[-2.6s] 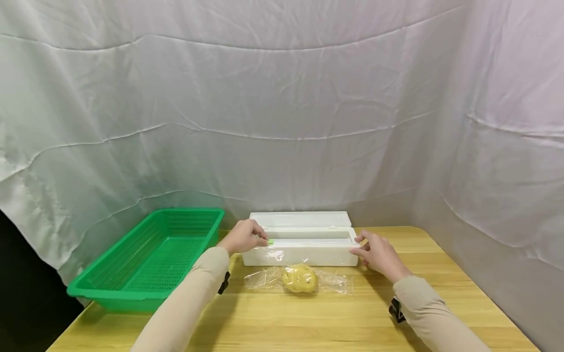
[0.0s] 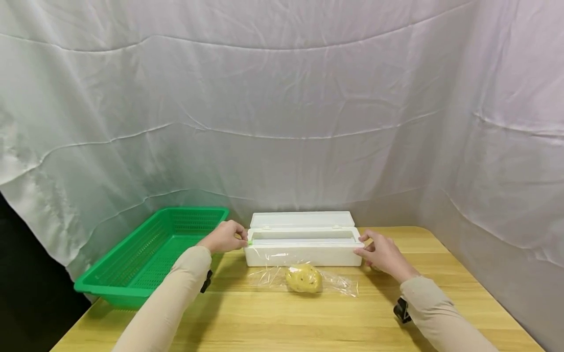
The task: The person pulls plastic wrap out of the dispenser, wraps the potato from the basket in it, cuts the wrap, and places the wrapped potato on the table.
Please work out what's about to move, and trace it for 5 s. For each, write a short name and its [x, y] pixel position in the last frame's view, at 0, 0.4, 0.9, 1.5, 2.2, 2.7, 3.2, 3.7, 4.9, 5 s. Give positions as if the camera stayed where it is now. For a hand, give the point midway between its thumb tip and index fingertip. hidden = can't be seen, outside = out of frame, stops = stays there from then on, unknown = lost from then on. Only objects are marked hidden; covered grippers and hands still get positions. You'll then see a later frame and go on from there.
yellow potato: [303, 279] [303, 279] [309, 285] [307, 279] [305, 275] [304, 280] [304, 294] [305, 300] [306, 296] [306, 295]
clear plastic wrap sheet: [303, 274] [303, 274] [311, 280] [310, 276] [305, 271] [304, 277] [304, 294] [305, 299] [308, 298] [309, 297]
left hand: [249, 245] [251, 240] [302, 284] [303, 278] [302, 276] [300, 280] [298, 292] [299, 299] [297, 287] [297, 284]
right hand: [358, 248] [360, 245] [360, 245] [361, 237] [313, 278] [313, 280] [313, 292] [312, 300] [316, 280] [314, 277]

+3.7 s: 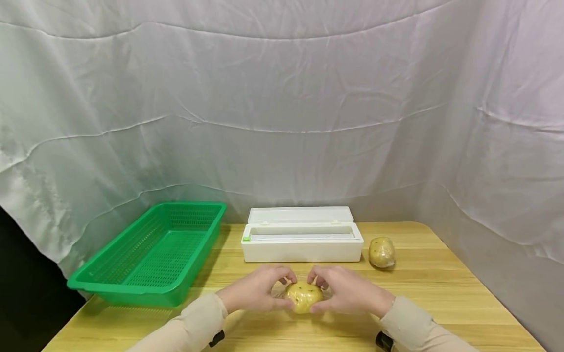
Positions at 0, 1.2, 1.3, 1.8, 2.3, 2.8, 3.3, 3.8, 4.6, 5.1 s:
yellow potato: [303, 297] [304, 294] [304, 293] [303, 283] [304, 281] [305, 283] [305, 290] stops
clear plastic wrap sheet: [303, 296] [307, 295] [307, 294] [301, 285] [304, 282] [307, 286] [313, 301] [308, 307] stops
left hand: [297, 296] [296, 284] [296, 282] [290, 271] [302, 281] [298, 282] [299, 285] [299, 283] [294, 292] outside
right hand: [310, 298] [314, 277] [313, 274] [311, 277] [309, 276] [311, 279] [312, 285] [316, 294] [323, 302] outside

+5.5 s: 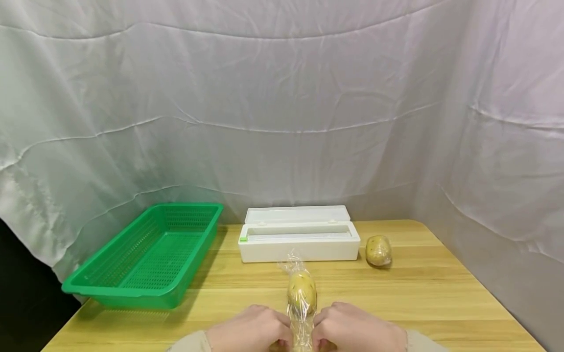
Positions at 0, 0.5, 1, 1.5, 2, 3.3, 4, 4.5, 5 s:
yellow potato: [302, 293] [302, 293] [302, 293] [302, 293] [302, 293] [301, 292] [302, 297] [304, 305] [304, 308]
clear plastic wrap sheet: [301, 307] [301, 307] [301, 307] [301, 306] [301, 307] [301, 293] [302, 297] [303, 301] [303, 303]
left hand: outside outside outside outside [282, 346] [289, 306] [290, 304] stops
right hand: [325, 351] [323, 351] [321, 351] [320, 351] [323, 345] [318, 305] [319, 300] [318, 295] [315, 297]

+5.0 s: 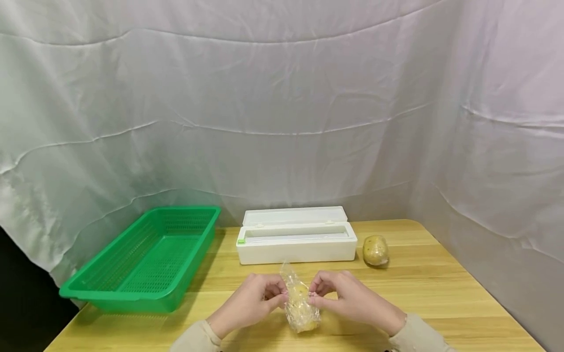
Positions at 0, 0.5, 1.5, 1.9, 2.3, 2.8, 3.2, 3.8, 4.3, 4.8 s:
clear plastic wrap sheet: [300, 303] [301, 302] [299, 302] [299, 303] [299, 302] [299, 303] [297, 304] [299, 303] [307, 316] [304, 318]
right hand: [312, 297] [313, 295] [306, 299] [305, 299] [305, 298] [308, 307] [307, 307] [309, 306] [312, 316] [312, 310]

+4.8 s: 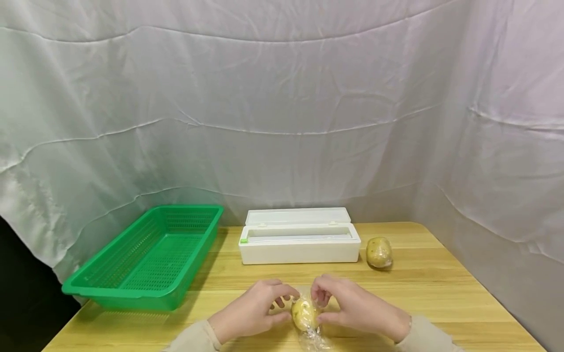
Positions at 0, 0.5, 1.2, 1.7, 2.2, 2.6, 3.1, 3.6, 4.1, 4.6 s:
yellow potato: [305, 313] [304, 306] [303, 293] stops
clear plastic wrap sheet: [307, 320] [306, 314] [305, 302] [306, 301] [304, 302] [302, 295] [302, 293] stops
left hand: [297, 306] [296, 303] [294, 302] [305, 330] [294, 322] [289, 310] [290, 297] [292, 286] [293, 287] [296, 282]
right hand: [315, 311] [312, 304] [318, 302] [323, 345] [325, 335] [323, 310] [318, 295] [314, 286] [308, 296] [308, 292]

